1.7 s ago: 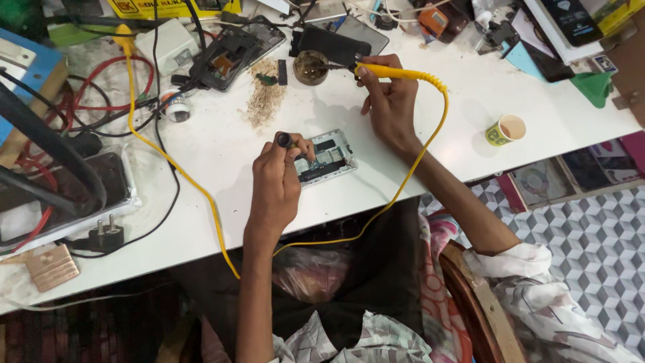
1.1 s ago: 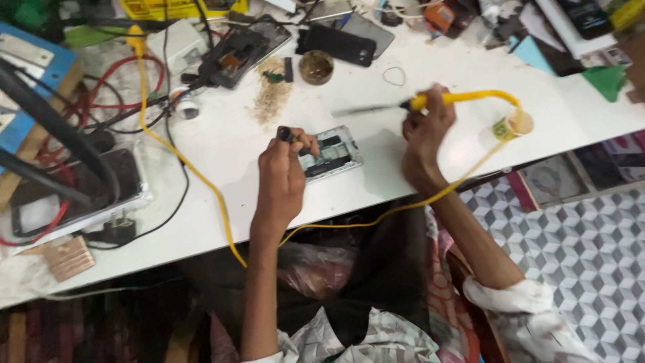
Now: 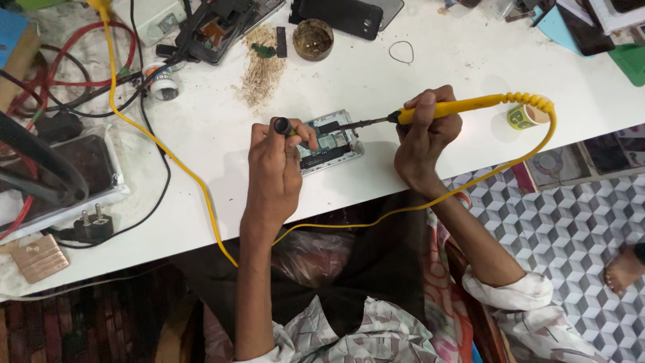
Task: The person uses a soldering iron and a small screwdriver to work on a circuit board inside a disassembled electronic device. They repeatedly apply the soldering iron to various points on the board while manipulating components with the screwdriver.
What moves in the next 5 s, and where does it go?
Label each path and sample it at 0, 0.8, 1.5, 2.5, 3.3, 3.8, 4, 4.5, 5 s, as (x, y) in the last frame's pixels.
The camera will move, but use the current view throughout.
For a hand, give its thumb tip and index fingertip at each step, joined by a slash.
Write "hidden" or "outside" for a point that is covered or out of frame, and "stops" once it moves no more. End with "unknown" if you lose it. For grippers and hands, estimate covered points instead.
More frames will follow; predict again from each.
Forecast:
yellow soldering iron: (423, 113) (416, 99) (393, 56) (385, 54) (421, 61) (405, 108) (406, 109) (408, 109) (398, 94)
small black and green screwdriver: (286, 128) (283, 126) (286, 122) (290, 129) (284, 128) (275, 128) (272, 132) (280, 131) (280, 132)
left hand: (293, 135)/(307, 133) (290, 133)/(303, 134) (285, 133)/(304, 127) (292, 138)/(305, 133) (285, 139)/(300, 135) (280, 138)/(293, 136) (282, 135)/(292, 138) (283, 141)/(296, 138) (283, 136)/(299, 137)
right hand: (430, 94)/(414, 109) (413, 77)/(404, 101) (363, 55)/(371, 83) (363, 53)/(371, 41) (424, 53)/(411, 58) (408, 90)/(399, 101) (409, 91)/(400, 104) (413, 91)/(404, 104) (389, 79)/(390, 100)

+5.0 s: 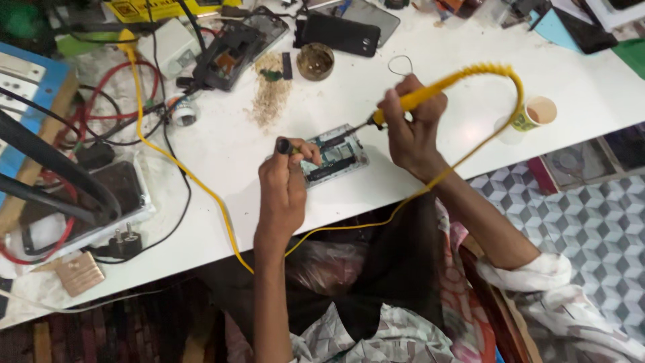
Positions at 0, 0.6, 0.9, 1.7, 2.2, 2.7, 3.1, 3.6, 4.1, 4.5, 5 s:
yellow soldering iron: (398, 107) (362, 93) (375, 90) (394, 58) (391, 65) (423, 86) (411, 119) (416, 117) (414, 124) stops
small black and green screwdriver: (289, 148) (287, 144) (288, 145) (290, 143) (295, 158) (285, 150) (288, 152) (290, 152) (293, 162) stops
left hand: (292, 151)/(307, 152) (288, 150)/(306, 152) (291, 149)/(307, 153) (291, 153)/(304, 150) (305, 160)/(313, 161) (295, 148)/(303, 150) (297, 153)/(309, 156) (296, 154)/(307, 156) (302, 159)/(310, 164) stops
right hand: (388, 93)/(391, 112) (333, 105)/(351, 111) (346, 96)/(357, 105) (374, 60)/(380, 52) (377, 64)/(381, 59) (434, 65)/(419, 79) (415, 106)/(407, 115) (422, 103)/(413, 114) (417, 109)/(408, 122) (416, 107)/(405, 121) (416, 105)/(404, 118)

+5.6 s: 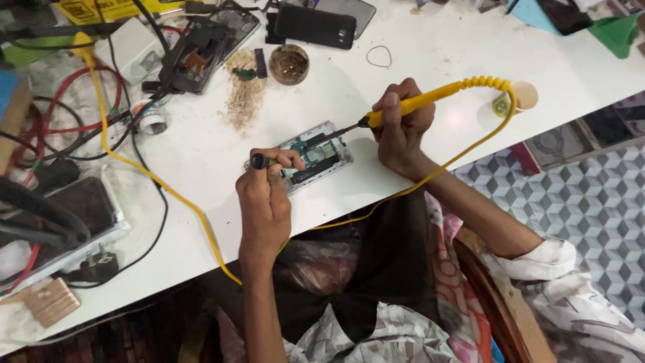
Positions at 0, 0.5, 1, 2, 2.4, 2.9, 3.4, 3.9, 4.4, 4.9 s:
yellow soldering iron: (390, 114) (389, 111) (390, 114) (390, 109) (391, 107) (389, 112) (390, 104) (385, 52) (374, 51) (404, 86)
right hand: (393, 95)/(383, 111) (392, 93)/(382, 108) (393, 94)/(384, 110) (391, 91)/(379, 107) (390, 88)/(381, 105) (391, 92)/(383, 109) (391, 85)/(381, 102) (369, 41)/(373, 43) (356, 57)/(358, 49) (390, 90)/(390, 76)

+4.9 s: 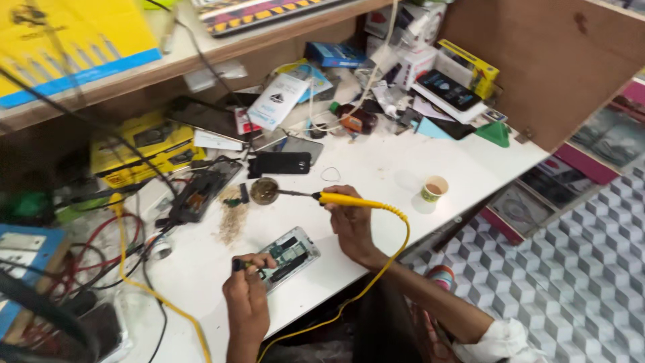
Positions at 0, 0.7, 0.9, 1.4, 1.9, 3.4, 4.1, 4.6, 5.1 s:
yellow soldering iron: (336, 199) (334, 204) (329, 211) (329, 213) (323, 218) (330, 220) (329, 221) (328, 223) (302, 215)
right hand: (325, 203)/(325, 193) (326, 198)/(325, 206) (321, 206)/(321, 212) (320, 206)/(321, 213) (310, 211)/(317, 219) (324, 212)/(323, 221) (323, 211)/(322, 221) (319, 212)/(320, 223) (283, 214)/(294, 224)

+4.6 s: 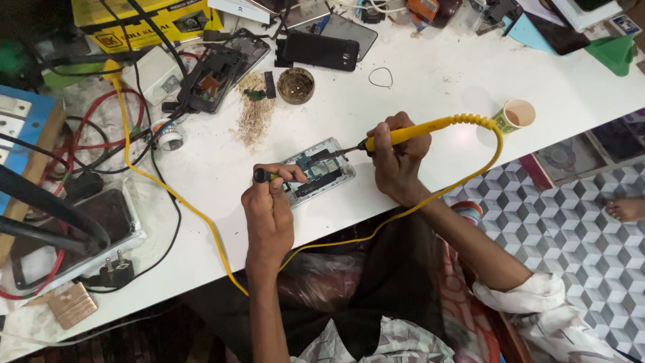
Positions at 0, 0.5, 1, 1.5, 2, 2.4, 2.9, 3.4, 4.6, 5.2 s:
yellow soldering iron: (387, 139) (363, 123) (348, 102) (396, 102) (355, 97) (365, 90) (382, 134) (395, 140) (403, 135) (413, 135)
small black and green screwdriver: (269, 176) (271, 175) (275, 175) (274, 174) (277, 173) (274, 172) (265, 183) (280, 193) (268, 194) (273, 195)
left hand: (278, 173)/(287, 178) (277, 177)/(290, 175) (277, 175)/(292, 175) (277, 177)/(292, 176) (279, 178)/(292, 175) (278, 175)/(292, 173) (259, 205)/(277, 182) (258, 229)/(281, 189) (308, 312)/(321, 275) (271, 244)/(282, 209)
right hand: (380, 123)/(377, 136) (340, 117)/(350, 133) (324, 106)/(338, 118) (379, 96)/(378, 93) (336, 104)/(339, 89) (349, 92)/(350, 81) (379, 125)/(376, 131) (393, 128)/(384, 140) (406, 119)/(396, 131) (417, 119)/(405, 132)

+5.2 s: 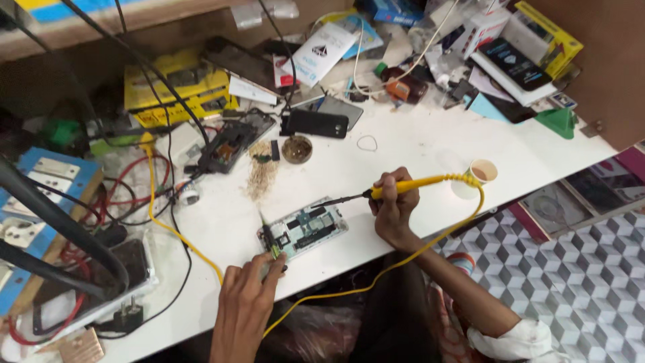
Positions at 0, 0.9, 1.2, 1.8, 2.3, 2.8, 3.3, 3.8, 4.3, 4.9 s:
yellow soldering iron: (388, 190) (396, 192) (393, 189) (381, 194) (374, 199) (371, 201) (349, 205) (321, 192) (394, 154) (339, 156)
small black and green screwdriver: (271, 240) (283, 178) (277, 181) (267, 191) stops
left hand: (269, 287)/(279, 254) (272, 171)/(279, 169) (275, 176)/(283, 173) (263, 185)/(273, 181) stops
right hand: (390, 177)/(382, 188) (399, 182)/(388, 192) (395, 176)/(389, 186) (380, 181)/(376, 189) (374, 187)/(370, 195) (370, 189)/(368, 194) (335, 195)/(343, 203) (296, 190)/(320, 203) (388, 146)/(388, 150) (325, 162)/(324, 152)

